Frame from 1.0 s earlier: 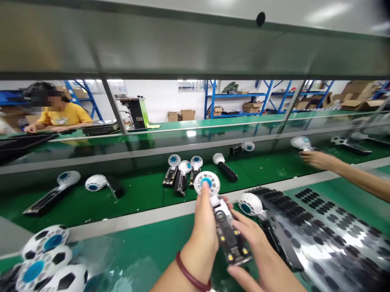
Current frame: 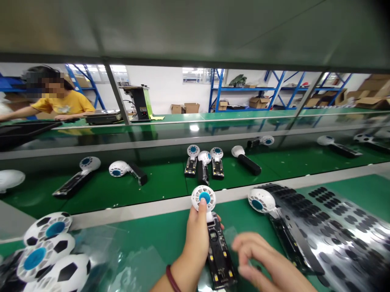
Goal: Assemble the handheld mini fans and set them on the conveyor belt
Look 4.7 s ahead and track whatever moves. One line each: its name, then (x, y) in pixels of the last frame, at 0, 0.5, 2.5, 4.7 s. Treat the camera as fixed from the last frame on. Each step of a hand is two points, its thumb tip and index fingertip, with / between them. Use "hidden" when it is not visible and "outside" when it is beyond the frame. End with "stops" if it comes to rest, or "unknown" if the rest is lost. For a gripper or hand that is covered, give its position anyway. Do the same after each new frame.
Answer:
white and black mini fan: (212, 235) (210, 227) (212, 206) (246, 158)
white and black mini fan: (217, 162) (217, 162) (217, 162) (223, 211)
left hand: (202, 199)/(210, 205) (203, 199)/(206, 198) (207, 190)/(209, 193) (211, 193)/(225, 202)

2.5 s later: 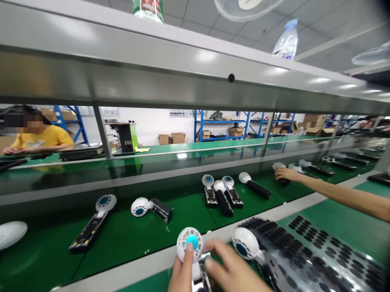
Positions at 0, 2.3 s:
white and black mini fan: (195, 261) (225, 196)
white and black mini fan: (232, 191) (207, 268)
left hand: (190, 238)/(193, 241) (194, 242)/(210, 251)
right hand: (209, 256)/(205, 247) outside

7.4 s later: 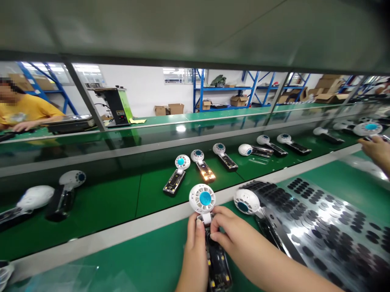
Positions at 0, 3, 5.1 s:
white and black mini fan: (209, 231) (235, 152) (235, 152)
white and black mini fan: (224, 157) (204, 239) (175, 199)
white and black mini fan: (177, 174) (177, 174) (251, 150)
left hand: (198, 217)/(201, 211) (191, 203)/(208, 214) (176, 189)/(170, 187)

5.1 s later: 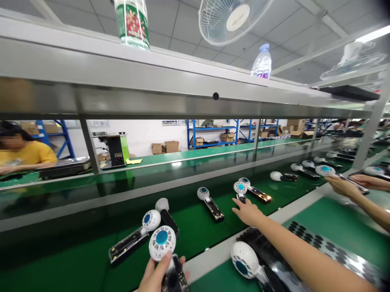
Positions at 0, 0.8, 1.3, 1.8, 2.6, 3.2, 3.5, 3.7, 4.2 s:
white and black mini fan: (168, 261) (184, 214) stops
white and black mini fan: (241, 194) (202, 270) outside outside outside outside outside outside (160, 233)
white and black mini fan: (166, 215) (166, 215) (166, 215) (166, 215) (166, 215) (166, 215) (166, 215) (166, 215) (228, 194)
left hand: (169, 247)/(163, 243) (187, 236)/(196, 236) (163, 273)/outside (166, 279)/outside (180, 283)/(187, 276) (172, 287)/(184, 273) (172, 286)/(182, 275) (183, 277)/(178, 268) (162, 224)/(149, 218)
right hand: (234, 208)/(234, 201) outside unknown

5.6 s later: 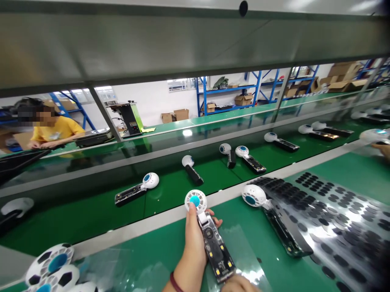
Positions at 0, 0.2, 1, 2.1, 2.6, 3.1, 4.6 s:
white and black mini fan: (229, 154) (229, 154) (229, 154) (229, 154) (254, 143) (222, 169) (224, 239)
white and black mini fan: (208, 234) (210, 234) (209, 224) (206, 213) (187, 195) (220, 161) (220, 161)
left hand: (192, 202)/(207, 210) (198, 204)/(211, 209) (200, 203)/(204, 202) (202, 204)/(201, 204) (179, 185)/(179, 183) (193, 179)/(190, 171) (210, 216)/(213, 216)

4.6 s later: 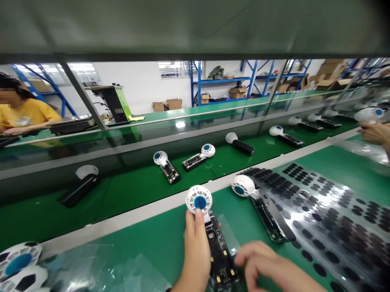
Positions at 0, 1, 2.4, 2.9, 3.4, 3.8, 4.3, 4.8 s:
white and black mini fan: (209, 234) (206, 222) (187, 193) (163, 171) stops
white and black mini fan: (199, 157) (199, 157) (227, 148) (228, 207) (210, 244) (210, 245) (209, 239) (208, 235)
left hand: (197, 207)/(201, 206) (197, 207)/(196, 203) (185, 185)/(185, 183) (220, 177)/(221, 170) (197, 207)/(215, 223) (197, 208)/(213, 222) (200, 209)/(207, 205) (201, 207)/(207, 206)

